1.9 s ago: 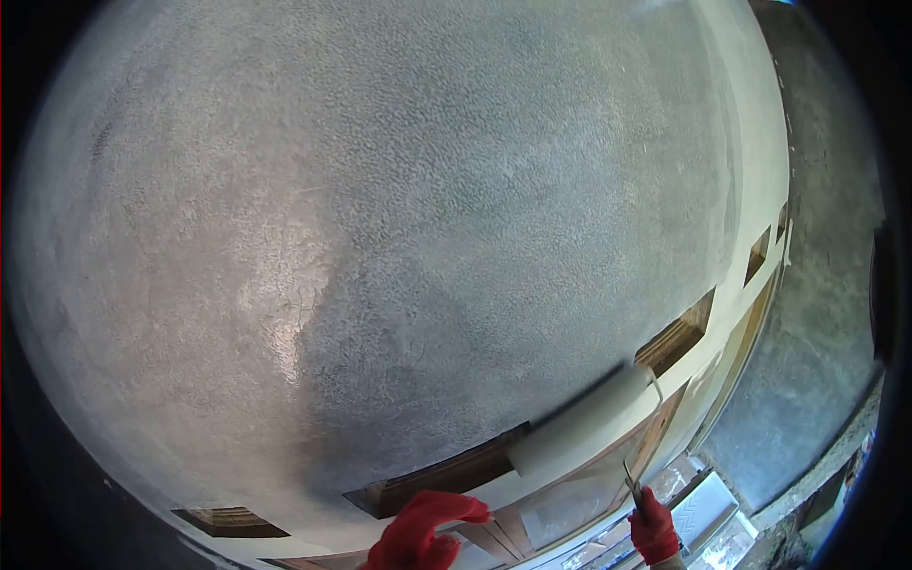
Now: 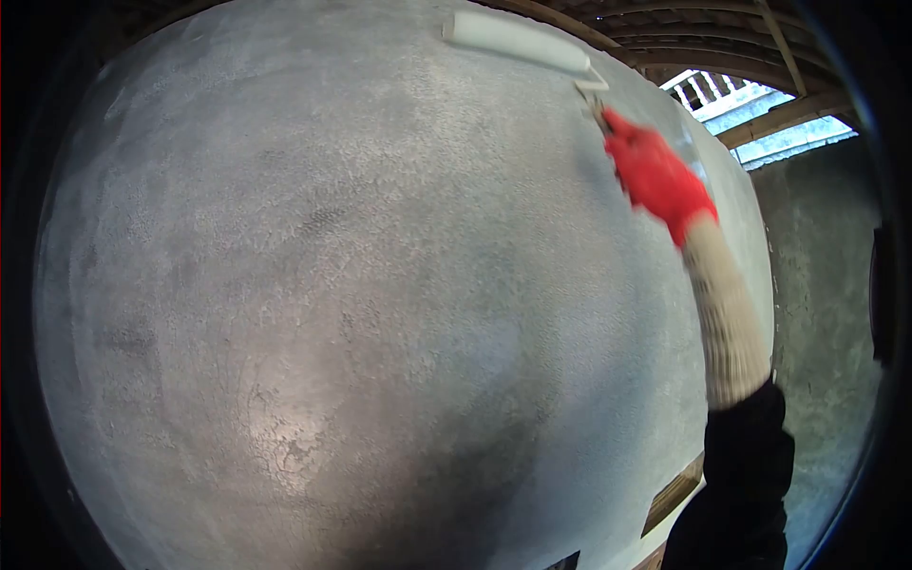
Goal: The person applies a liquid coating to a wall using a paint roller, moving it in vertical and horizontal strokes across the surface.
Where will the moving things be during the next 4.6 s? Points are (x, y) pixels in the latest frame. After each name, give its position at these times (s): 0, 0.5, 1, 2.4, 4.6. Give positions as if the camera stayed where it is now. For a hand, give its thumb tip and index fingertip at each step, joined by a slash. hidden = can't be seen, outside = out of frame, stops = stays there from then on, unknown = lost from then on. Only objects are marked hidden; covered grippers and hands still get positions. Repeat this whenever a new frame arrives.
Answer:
paint roller: hidden hidden (502, 66) outside (329, 35)

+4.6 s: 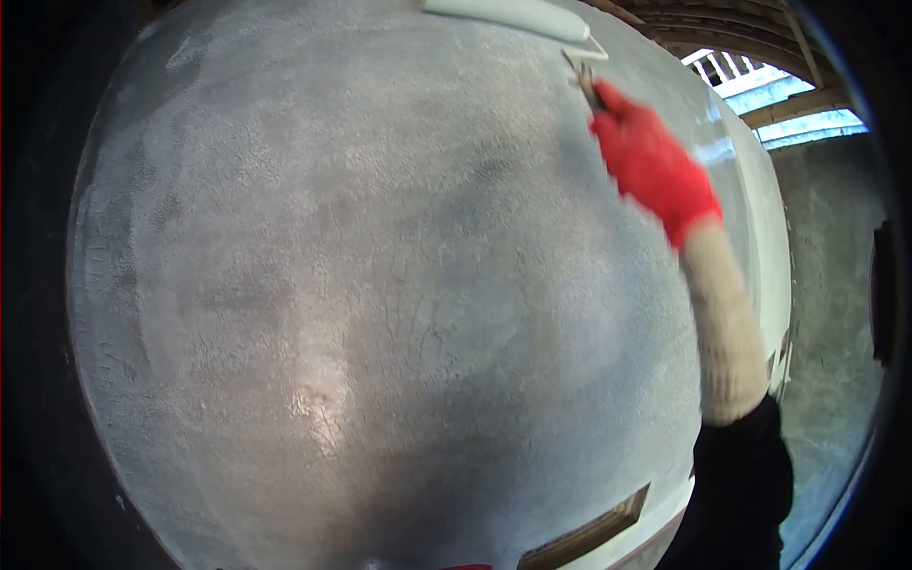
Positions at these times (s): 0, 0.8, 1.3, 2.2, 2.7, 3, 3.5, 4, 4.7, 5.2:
paint roller: (513, 13) (541, 123) (548, 187) (551, 327) (545, 358) (542, 375) (537, 403) (518, 490) (501, 564) outside
left hand: outside/(479, 569) outside outside outside/(585, 556) outside outside outside outside outside outside
right hand: (597, 114)/(594, 87) (612, 359)/(630, 288) (619, 423)/(635, 354) (607, 512)/(616, 468) (588, 484)/(607, 441) (571, 467)/(599, 401) (571, 551)/(586, 508) outside outside outside

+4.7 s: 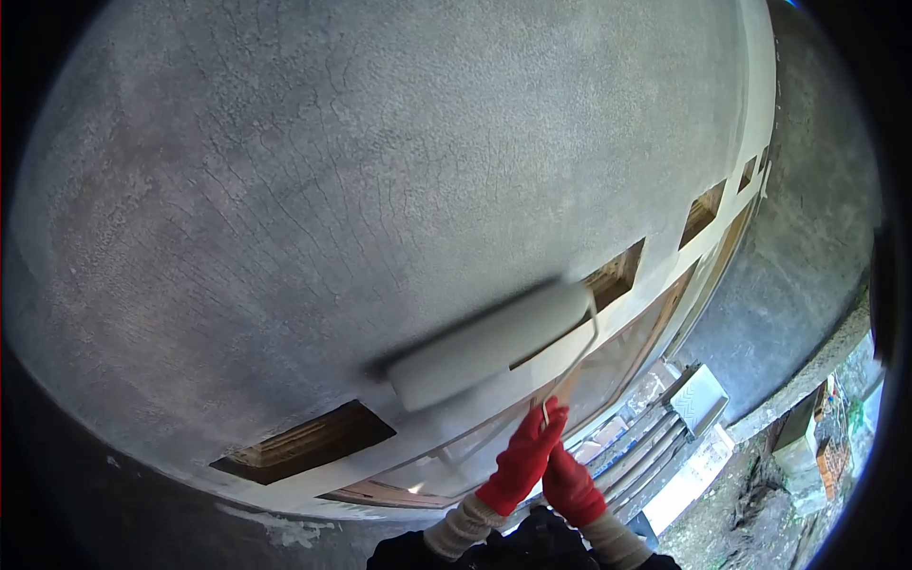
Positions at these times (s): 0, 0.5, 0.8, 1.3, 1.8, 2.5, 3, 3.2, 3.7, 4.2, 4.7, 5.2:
paint roller: (493, 346) (470, 366) (478, 419) (480, 436) (458, 403) (438, 383) outside hidden (394, 248) hidden (514, 252) outside
left hand: (557, 418)/(554, 400) (534, 427)/(547, 433) (526, 462)/(535, 468) (525, 471)/(536, 476) (512, 457)/(527, 463) (499, 451)/(516, 460) (391, 370)/(413, 308) (436, 389)/(436, 342) (492, 458)/(464, 407) (501, 449)/(484, 387) (572, 424)/(559, 380) (626, 353)/(593, 274)
right hand: (544, 466)/(549, 433) (529, 486)/(540, 451) (527, 511)/(530, 482) (533, 522)/(532, 496) (520, 513)/(516, 483) (507, 503)/(508, 470) (432, 362)/(445, 247) (381, 181)/outside (468, 481)/(476, 434) (601, 157)/(640, 41) (582, 425)/(588, 389) (632, 258)/(665, 162)

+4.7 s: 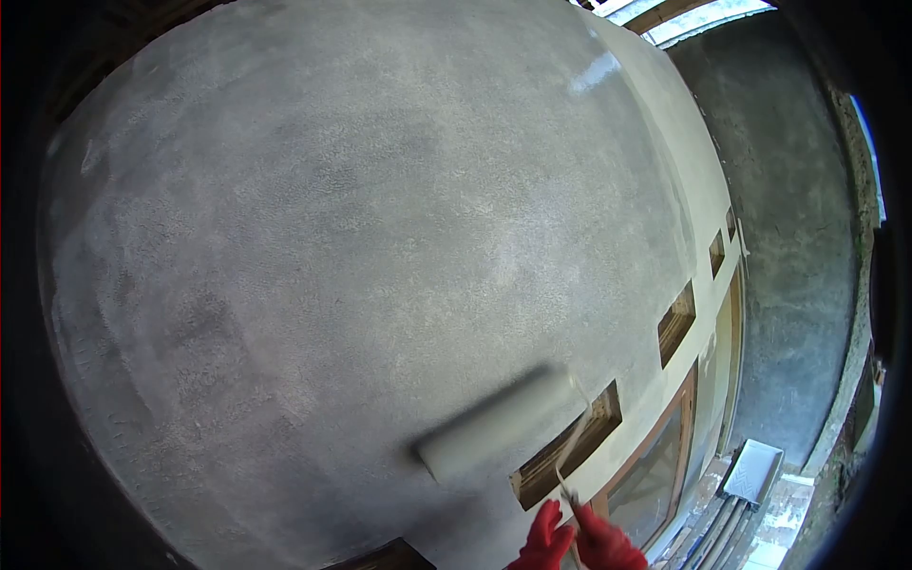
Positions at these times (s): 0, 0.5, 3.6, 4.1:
paint roller: (502, 425) (416, 247) (379, 304) (292, 237)
left hand: (566, 531)/(552, 505) (559, 469)/(532, 429) outside/(478, 554) outside/(463, 569)
right hand: (583, 534)/(578, 506) (551, 413)/(546, 353) (490, 484)/(478, 435) (423, 418)/(404, 364)

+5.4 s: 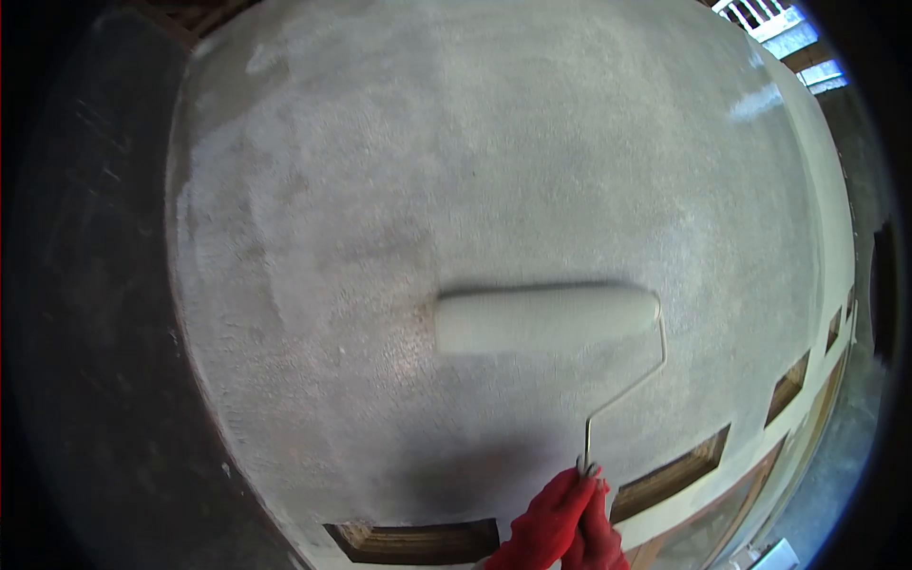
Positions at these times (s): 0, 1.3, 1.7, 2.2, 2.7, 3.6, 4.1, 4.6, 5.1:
paint roller: (549, 318) (319, 3) outside (296, 5) (330, 117) (452, 400) (470, 542) (418, 435) (396, 349)
left hand: (590, 479)/(598, 475) (144, 493)/(136, 474) (144, 484)/(136, 467) (141, 485)/(138, 470) (144, 489)/(143, 475) (141, 492)/(138, 472) (144, 492)/(141, 474) (358, 569)/(347, 549) (445, 516)/(431, 499)
right hand: (575, 531)/(592, 486) (415, 62)/(412, 31) outside (365, 48)/(372, 15) (438, 327)/(435, 252) (451, 553)/(453, 536) outside outside/(434, 554) (439, 538)/(431, 512)

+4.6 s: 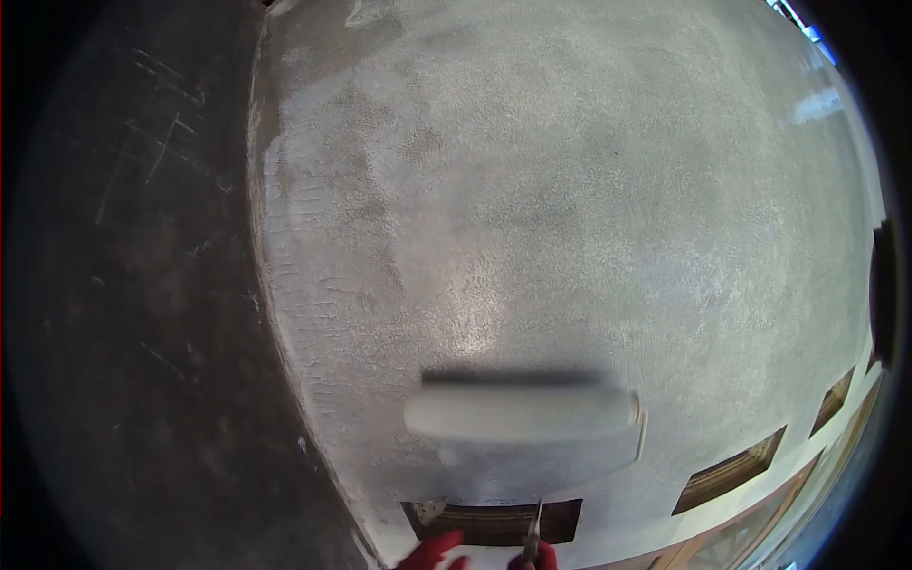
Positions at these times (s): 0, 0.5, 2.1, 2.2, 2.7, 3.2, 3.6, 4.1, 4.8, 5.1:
paint roller: (522, 413) (524, 324) hidden hidden hidden (393, 129) (379, 131) (375, 172) (392, 178) (403, 332)
left hand: (459, 556)/(450, 534) (561, 497)/(544, 480) unknown
right hand: (528, 554)/(522, 536) (551, 519)/(545, 494) unknown

